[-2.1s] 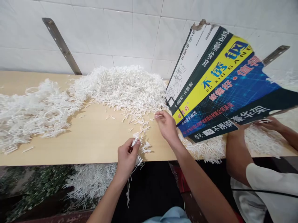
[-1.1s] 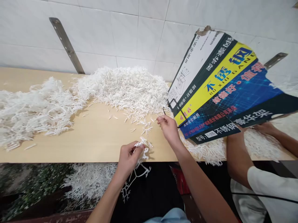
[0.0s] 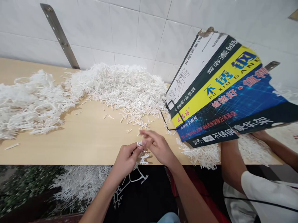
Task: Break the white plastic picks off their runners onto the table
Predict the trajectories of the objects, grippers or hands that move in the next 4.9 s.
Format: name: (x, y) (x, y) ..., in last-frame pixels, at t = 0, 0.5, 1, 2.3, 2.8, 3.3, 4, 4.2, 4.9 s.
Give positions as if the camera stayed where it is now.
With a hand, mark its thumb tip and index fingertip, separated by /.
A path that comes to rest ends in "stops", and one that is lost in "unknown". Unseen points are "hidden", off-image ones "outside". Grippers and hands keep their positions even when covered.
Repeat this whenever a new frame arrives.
white plastic runner with picks: (141, 157) (138, 165) (139, 165) (148, 174) (145, 173) (130, 152) (132, 135) (136, 137) (137, 136)
left hand: (143, 144)/(138, 155) (143, 149)/(138, 160) (145, 150)/(139, 160) (142, 169)/(132, 150) (141, 178)/(142, 179) (127, 144)/(121, 154) (131, 130)/(128, 138) (135, 132)/(135, 139) (136, 131)/(136, 138)
right hand: (144, 138)/(141, 132) (158, 119)/(154, 125) (153, 127)/(149, 132) (151, 176)/(150, 170) (151, 166)/(147, 156) (148, 128)/(143, 129) (139, 123)/(137, 127) (136, 127)/(138, 131) (139, 123)/(137, 126)

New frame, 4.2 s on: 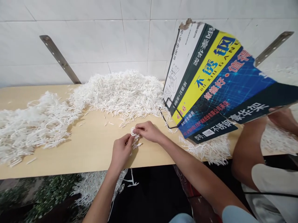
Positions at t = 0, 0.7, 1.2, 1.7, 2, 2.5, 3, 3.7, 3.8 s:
right hand: (134, 130)/(137, 134) (137, 126)/(136, 129) (137, 122)/(135, 117) (137, 123)/(135, 122) (134, 136)/(130, 131) (146, 116)/(143, 119) (145, 117)/(142, 120) (141, 120)/(139, 121) (135, 127)/(135, 127)

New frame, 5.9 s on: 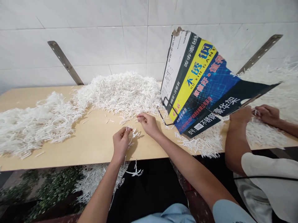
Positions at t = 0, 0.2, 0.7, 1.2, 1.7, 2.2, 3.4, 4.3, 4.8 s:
white plastic runner with picks: (133, 139) (128, 140) (111, 178) (96, 190) (106, 180) (132, 180) hidden hidden hidden
white plastic runner with picks: hidden hidden hidden hidden hidden hidden hidden (72, 128) (82, 126)
left hand: (130, 127)/(132, 131) (126, 127)/(128, 130) (97, 171)/(103, 165) (86, 179)/(91, 175) (87, 182)/(96, 189) (110, 159)/(112, 162) (38, 153)/(43, 149) (82, 135)/(71, 120) (78, 126)/(79, 122)
right hand: (140, 115)/(138, 117) (141, 115)/(138, 114) (132, 121)/(129, 123) (143, 127)/(145, 130) (123, 168)/(112, 160) (147, 196)/(142, 173) (132, 175)/(127, 179) (84, 129)/(82, 131) (99, 126)/(102, 130)

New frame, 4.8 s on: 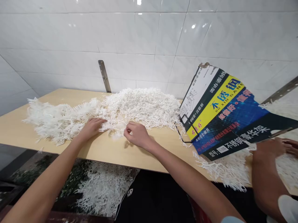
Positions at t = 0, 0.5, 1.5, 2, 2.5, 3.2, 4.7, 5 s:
white plastic runner with picks: (115, 127) (152, 142) (148, 162) stops
left hand: (105, 127)/(106, 123) (101, 122)/(103, 120) (150, 138)/(148, 141) (152, 143)/(151, 148) (155, 141)/(152, 148) (155, 139)/(154, 146) (155, 141)/(152, 149) (154, 140)/(151, 148)
right hand: (127, 130)/(129, 135) (166, 124)/(164, 130) unknown

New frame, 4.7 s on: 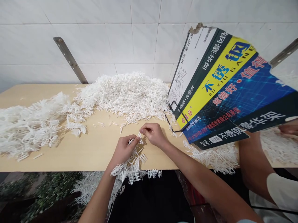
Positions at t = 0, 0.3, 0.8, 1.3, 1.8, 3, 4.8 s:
white plastic runner with picks: (134, 164) (133, 165) (134, 165) (131, 165) (131, 167) (135, 165) (128, 169)
left hand: (139, 137)/(137, 147) (138, 137)/(135, 146) (140, 138)/(140, 145) (136, 137)/(137, 140) (138, 139)/(139, 144) (139, 137)/(138, 146) (136, 137)/(136, 143)
right hand: (140, 128)/(141, 132) (141, 123)/(139, 123) (138, 132)/(138, 136) (141, 124)/(138, 117) (149, 117)/(146, 119) (142, 129)/(140, 134) (151, 119)/(147, 123)

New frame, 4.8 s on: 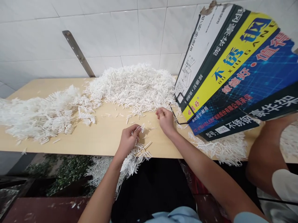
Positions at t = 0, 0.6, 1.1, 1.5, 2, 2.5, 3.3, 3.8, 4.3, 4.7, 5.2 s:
white plastic runner with picks: (134, 155) (134, 155) (134, 152) (134, 155) (134, 151) (134, 154) (134, 148) (136, 148) (134, 150) stops
left hand: (142, 126)/(142, 132) (142, 126)/(142, 133) (140, 124)/(141, 129) (141, 127)/(140, 133) (137, 123)/(138, 126) (140, 126)/(141, 130) (140, 128)/(136, 126) (142, 128)/(141, 129) (140, 125)/(137, 132) (141, 127)/(138, 133) (143, 127)/(136, 135)
right hand: (156, 109)/(152, 114) (158, 109)/(155, 114) (139, 125)/(138, 126) (150, 117)/(150, 123) (143, 121)/(139, 118) unknown

